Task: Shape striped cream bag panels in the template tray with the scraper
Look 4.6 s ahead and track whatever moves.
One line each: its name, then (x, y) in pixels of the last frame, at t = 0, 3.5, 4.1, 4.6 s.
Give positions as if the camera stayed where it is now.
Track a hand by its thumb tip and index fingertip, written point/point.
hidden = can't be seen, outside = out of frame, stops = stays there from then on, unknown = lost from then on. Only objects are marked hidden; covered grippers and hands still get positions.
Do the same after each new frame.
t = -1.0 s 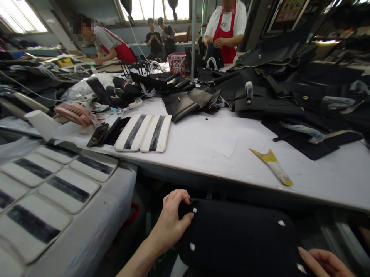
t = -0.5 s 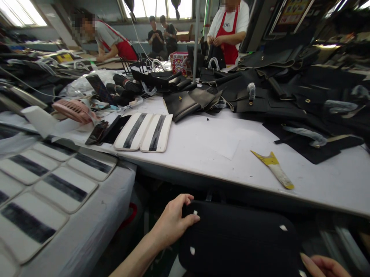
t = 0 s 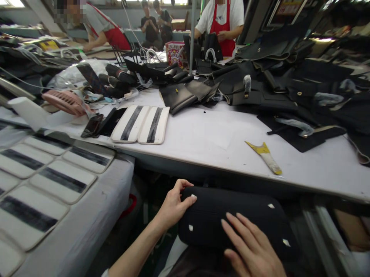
black rounded bag panel with white studs: (237, 222) (73, 269) outside outside
left hand: (194, 196)/(191, 189) outside/(75, 255) outside outside
right hand: (243, 246)/(238, 222) (63, 271)/(92, 225) outside/(70, 253) outside

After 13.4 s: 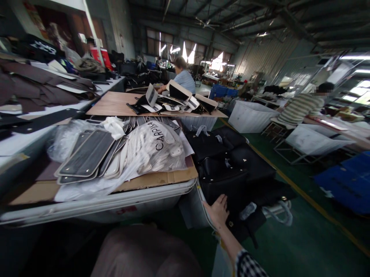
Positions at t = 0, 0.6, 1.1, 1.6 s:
black handbag with wrapped handles: (234, 196) (239, 212) (244, 228) (245, 211)

